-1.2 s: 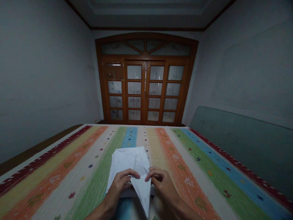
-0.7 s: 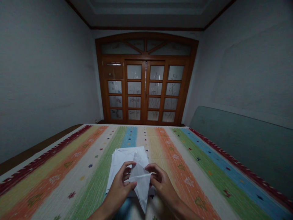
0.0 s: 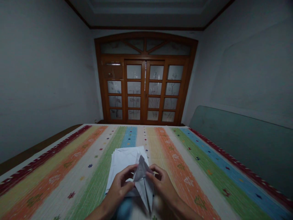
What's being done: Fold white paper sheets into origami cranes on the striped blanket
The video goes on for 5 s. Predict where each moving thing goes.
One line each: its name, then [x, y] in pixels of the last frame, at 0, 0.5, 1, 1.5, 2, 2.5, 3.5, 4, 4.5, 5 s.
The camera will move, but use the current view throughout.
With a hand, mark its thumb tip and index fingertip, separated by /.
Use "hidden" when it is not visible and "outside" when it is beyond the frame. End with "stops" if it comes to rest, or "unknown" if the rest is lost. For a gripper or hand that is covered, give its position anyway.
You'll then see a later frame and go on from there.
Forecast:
creased white origami sheet: [143, 180] [138, 181] [140, 178] [141, 176] [144, 178] [143, 186] [144, 188] [145, 190] [141, 191] [140, 189]
left hand: [137, 183]/[140, 167] [140, 181]/[139, 168] [133, 187]/[141, 168] [131, 193]/[142, 171] [131, 187]/[142, 174] [132, 191]/[142, 187] [134, 189]/[142, 184] [130, 199]/[142, 177] [136, 189]/[140, 170] [134, 185]/[138, 168]
right hand: [145, 173]/[146, 176] [140, 181]/[143, 183] [139, 185]/[142, 182] [140, 187]/[141, 184] [141, 189]/[141, 180] [140, 189]/[142, 174] [152, 185]/[145, 171] [147, 184]/[144, 177] [150, 188]/[143, 182] [151, 190]/[145, 186]

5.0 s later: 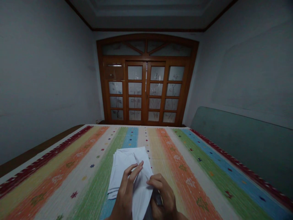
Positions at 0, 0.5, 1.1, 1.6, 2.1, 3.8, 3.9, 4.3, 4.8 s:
creased white origami sheet: [142, 189] [150, 180] [151, 185] [153, 181] [152, 179] [142, 181] [142, 182] [143, 183] [138, 171]
left hand: [136, 185]/[141, 169] [137, 201]/[141, 173] [137, 186]/[146, 176] [146, 200]/[148, 177] [142, 193]/[147, 178] [135, 172]/[134, 174] [134, 171]/[133, 175] [133, 173]/[133, 175] [126, 159]/[129, 162]
right hand: [153, 191]/[147, 186] [151, 176]/[153, 172] [145, 177]/[146, 171] [150, 176]/[145, 179] [149, 180]/[147, 173] [148, 179]/[144, 174] stops

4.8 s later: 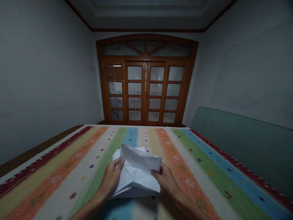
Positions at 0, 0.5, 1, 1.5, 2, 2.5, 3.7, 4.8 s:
creased white origami sheet: [137, 172] [138, 174] [134, 170] [132, 171] [133, 171] [132, 168] [132, 172] [136, 162]
stack of white paper sheets: [118, 155] [118, 155] [118, 155] [118, 155] [118, 155] [118, 155] [118, 155] [136, 164]
left hand: [125, 159]/[128, 162] [126, 159]/[127, 165] [122, 157]/[123, 164] [119, 165]/[120, 158] [129, 174]/[129, 166] [130, 177]/[130, 164] [127, 172]/[124, 160] [124, 156]/[120, 149]

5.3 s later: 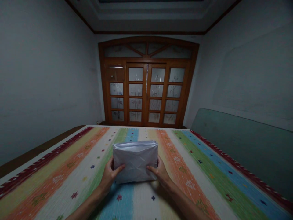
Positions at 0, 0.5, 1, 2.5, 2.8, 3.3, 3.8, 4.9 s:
creased white origami sheet: [136, 163] hidden hidden [92, 164] [92, 164] [92, 164] [92, 164] [131, 166]
stack of white paper sheets: [136, 162] hidden hidden [93, 166] [93, 166] [93, 166] [93, 166] [130, 167]
right hand: [145, 165]/[148, 154] [142, 165]/[143, 162] [142, 172]/[142, 172] [153, 216]/[152, 186] [153, 215]/[151, 187] stops

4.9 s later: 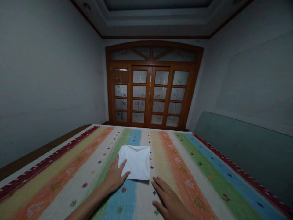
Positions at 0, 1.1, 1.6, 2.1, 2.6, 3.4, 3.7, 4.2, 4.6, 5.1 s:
creased white origami sheet: [135, 162] [140, 162] [141, 162] [147, 186] [145, 183] stops
left hand: [128, 171]/[126, 160] [134, 176]/[136, 172] [133, 176]/[135, 179] [132, 204]/[139, 208] [135, 210]/[141, 200] [130, 187]/[133, 191] [132, 179]/[131, 185] [130, 181]/[134, 176] [134, 186]/[138, 180] [139, 197]/[147, 182]
right hand: [154, 204]/[152, 183] [156, 201]/[154, 183] [163, 190]/[159, 173] [160, 203]/[153, 185] [163, 198]/[154, 192] [166, 197]/[159, 194] [161, 187]/[159, 185] [162, 186]/[158, 185] [164, 193]/[154, 182] [152, 203]/[147, 183]

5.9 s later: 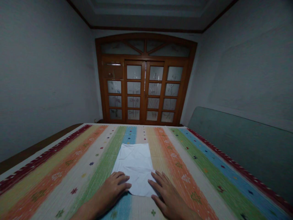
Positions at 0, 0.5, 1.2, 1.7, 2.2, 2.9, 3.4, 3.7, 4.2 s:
creased white origami sheet: [140, 182] [141, 181] [145, 182] [144, 182] [146, 180] [147, 176] [142, 183] [138, 189] [136, 191]
left hand: [128, 190]/[131, 188] [124, 182]/[135, 183] [136, 188]/[143, 176] [142, 199]/[143, 173] [140, 198]/[145, 180] [140, 172]/[142, 180] [139, 172]/[139, 172] [137, 172]/[137, 176] [138, 176]/[137, 176]
right hand: [154, 198]/[147, 183] [156, 195]/[148, 186] [155, 197]/[148, 186] [154, 199]/[148, 185] [154, 191]/[149, 185] [158, 175]/[158, 169] [156, 178]/[154, 179] [158, 190]/[149, 186] [158, 200]/[147, 192]

